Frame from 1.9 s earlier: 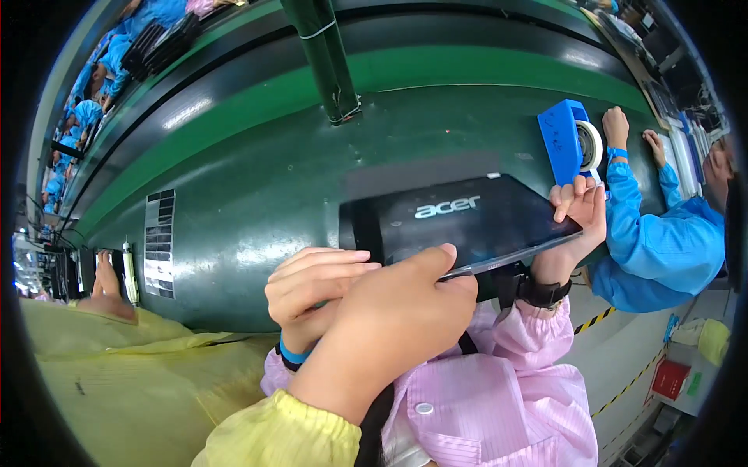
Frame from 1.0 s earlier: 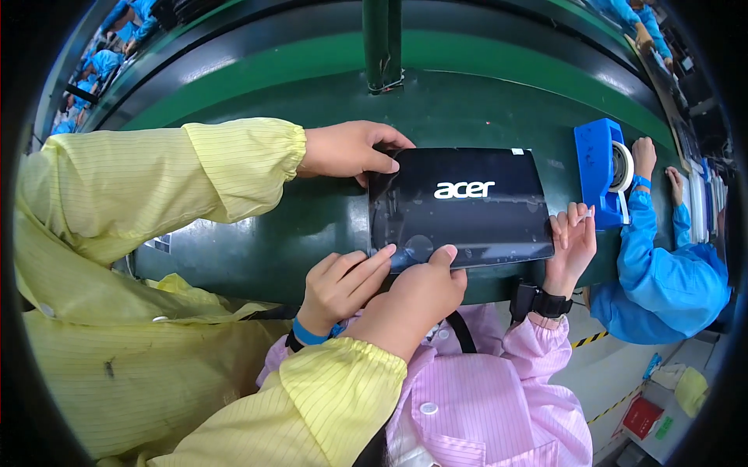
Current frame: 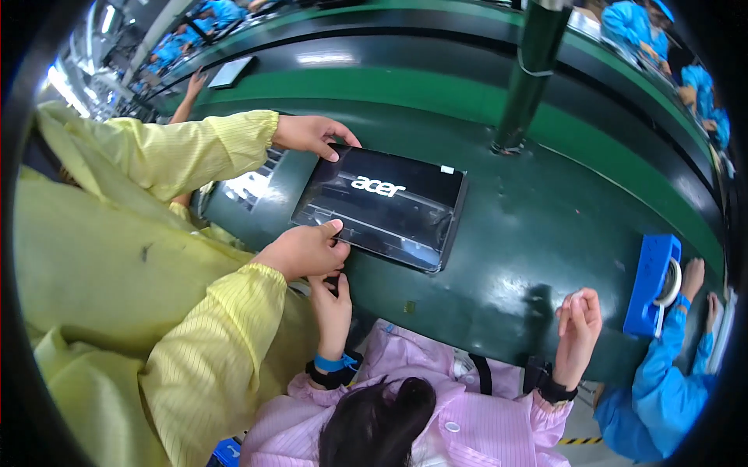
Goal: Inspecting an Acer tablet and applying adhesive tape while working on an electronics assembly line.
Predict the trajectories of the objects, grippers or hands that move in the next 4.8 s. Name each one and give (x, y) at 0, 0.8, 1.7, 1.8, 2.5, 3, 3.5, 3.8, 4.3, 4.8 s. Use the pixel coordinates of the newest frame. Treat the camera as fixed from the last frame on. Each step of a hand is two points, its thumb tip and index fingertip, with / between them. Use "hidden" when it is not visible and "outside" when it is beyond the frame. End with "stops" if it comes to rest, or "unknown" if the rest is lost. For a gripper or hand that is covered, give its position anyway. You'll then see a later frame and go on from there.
black Acer tablet: (380, 204) (380, 204) (380, 204) (380, 204) (380, 204) (380, 204) (453, 227) (480, 234) (510, 250) (526, 244)
piece of white tape: (577, 302) (595, 282) (589, 279) (590, 278) (587, 277) (598, 285) (563, 284) (554, 293) (586, 292) (497, 285)
left hand: (347, 276)/(330, 251) (399, 278)/(385, 258) (403, 281)/(394, 263) (403, 281)/(395, 262) (402, 281)/(395, 263) (490, 282)/(507, 246) (390, 205)/(409, 209) (397, 245)/(394, 231) (441, 281)/(430, 252) (457, 270)/(466, 266)
right hand: (577, 300)/(579, 294) (595, 285)/(596, 279) (591, 279)/(588, 275) (591, 279)/(589, 275) (595, 274)/(592, 271) (602, 287)/(600, 282) (568, 290)/(565, 284) (557, 295)/(560, 298) (588, 293)/(590, 295) (497, 301)/(498, 279)

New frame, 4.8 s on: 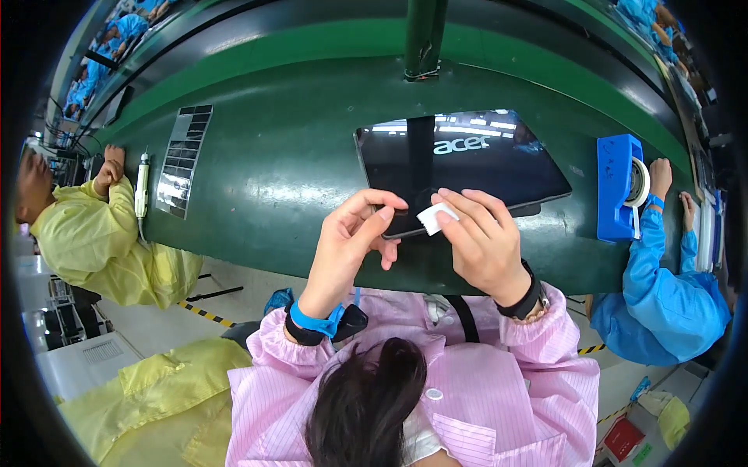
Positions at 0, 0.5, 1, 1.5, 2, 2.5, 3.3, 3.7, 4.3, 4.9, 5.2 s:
black Acer tablet: (460, 166) (462, 156) (483, 215) (448, 202) (432, 186) (412, 184) (399, 178) (391, 177) (431, 193) (418, 195) (456, 200)
piece of white tape: (437, 217) (500, 189) (489, 240) (470, 203) (429, 193) (418, 202) (413, 197) (393, 186) (415, 199) (406, 234) (423, 235)
left hand: (387, 213)/(397, 206) (385, 213)/(423, 184) (401, 249)/(412, 223) (403, 227)/(396, 203) (402, 201)/(395, 183) (406, 198)/(398, 178) (398, 197)/(399, 172) (396, 194)/(394, 170) (395, 214)/(394, 186) (409, 251)/(396, 225) (411, 248)/(396, 221)
right hand: (444, 235)/(436, 211) (496, 196)/(496, 180) (487, 252)/(489, 217) (484, 196)/(480, 179) (465, 196)/(442, 178) (445, 204)/(428, 193) (442, 202)/(415, 186) (421, 188)/(398, 175) (409, 215)/(427, 177) (415, 231)/(424, 222) (423, 206)/(420, 188)

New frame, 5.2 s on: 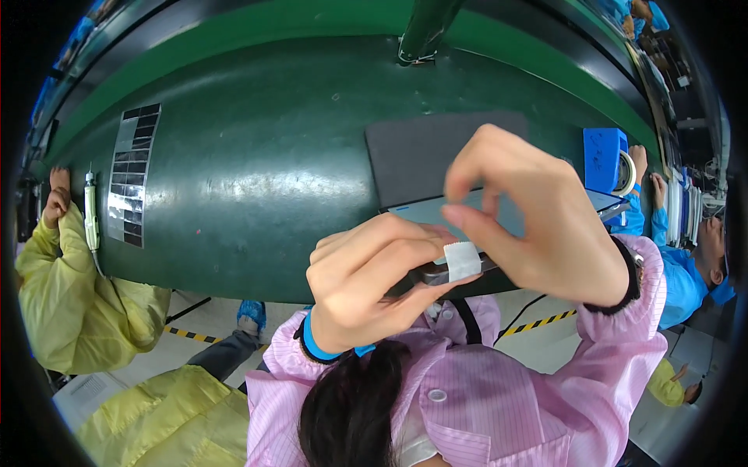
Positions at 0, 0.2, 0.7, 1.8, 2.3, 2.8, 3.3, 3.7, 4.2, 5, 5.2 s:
black Acer tablet: (497, 219) (498, 217) (501, 208) (471, 160) (439, 162) (440, 164) (410, 167) (275, 125) (187, 143) (62, 220) (62, 220)
dark gray foam pad: (430, 161) (430, 161) (430, 161) hidden hidden hidden (422, 242) hidden hidden hidden hidden
piece of white tape: (463, 260) (468, 255) (418, 278) (412, 245) (392, 240) (388, 240) (330, 239) (172, 214) hidden hidden hidden
left hand: (445, 272)/(434, 248) (451, 267)/(440, 239) (437, 268)/(403, 212) (400, 254)/(336, 174) (379, 226)/(341, 182) (376, 223)/(346, 180) (338, 204)/(335, 179) (159, 226)/(204, 168) (161, 198)/(161, 175) (125, 173)/(166, 125) (212, 134)/(261, 104)
right hand: (467, 230)/(470, 212) (536, 279)/(541, 268) (449, 289)/(447, 274) (514, 199)/(508, 180) (501, 206)/(514, 163) (516, 166)/(513, 147) (504, 167)/(486, 152) (357, 132)/(348, 109) (264, 142)/(269, 133) (505, 186)/(482, 163) (589, 230)/(579, 214)

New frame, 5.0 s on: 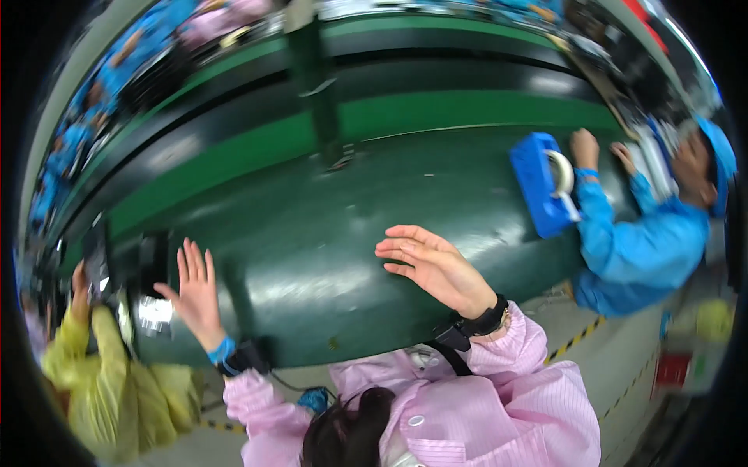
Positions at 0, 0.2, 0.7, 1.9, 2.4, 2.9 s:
left hand: (156, 282)/(179, 248) (212, 254)/(241, 228) (292, 257)/(308, 243) unknown
right hand: (413, 244)/(394, 232) (524, 245)/(512, 235) (581, 209)/(581, 206) (577, 204)/(578, 205) (577, 200)/(578, 201) (572, 208)/(574, 209)

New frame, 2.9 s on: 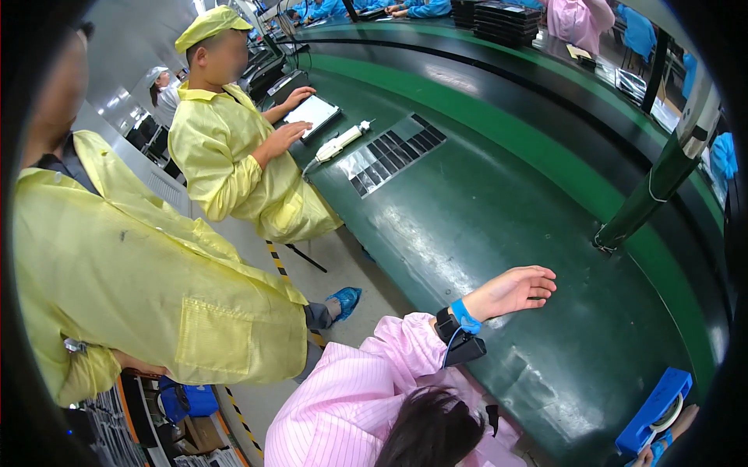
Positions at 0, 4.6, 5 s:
left hand: (539, 271)/(551, 276) outside (541, 410)/(525, 416)

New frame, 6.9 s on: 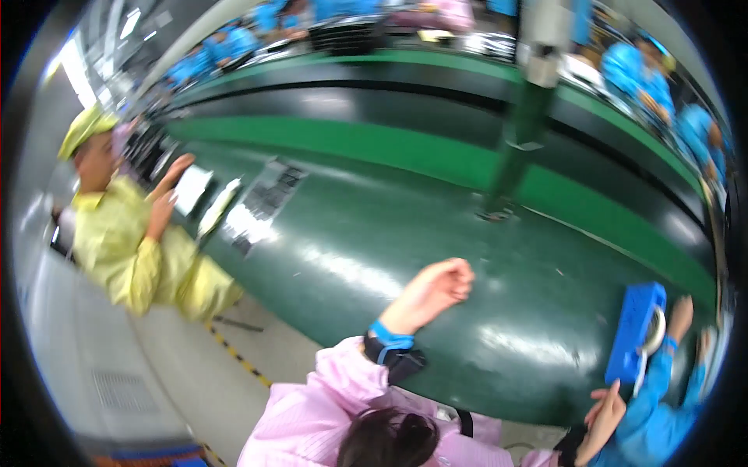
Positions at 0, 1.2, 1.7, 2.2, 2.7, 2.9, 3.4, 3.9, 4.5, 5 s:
left hand: (452, 261)/(455, 275) (465, 263)/(467, 276) (466, 263)/(470, 276) (465, 264)/(469, 277) (464, 263)/(468, 277) (463, 264)/(467, 277) (463, 262)/(467, 274) (462, 262)/(466, 274) (461, 251)/(465, 264) (440, 238)/(445, 251)
right hand: (609, 383)/(596, 393) (584, 280)/(575, 277) (589, 281)/(581, 276) (589, 284)/(579, 278) (590, 283)/(581, 279) (589, 284)/(581, 280) (591, 283)/(581, 279) (591, 285)/(581, 279) (593, 281)/(586, 268) (588, 288)/(583, 275)

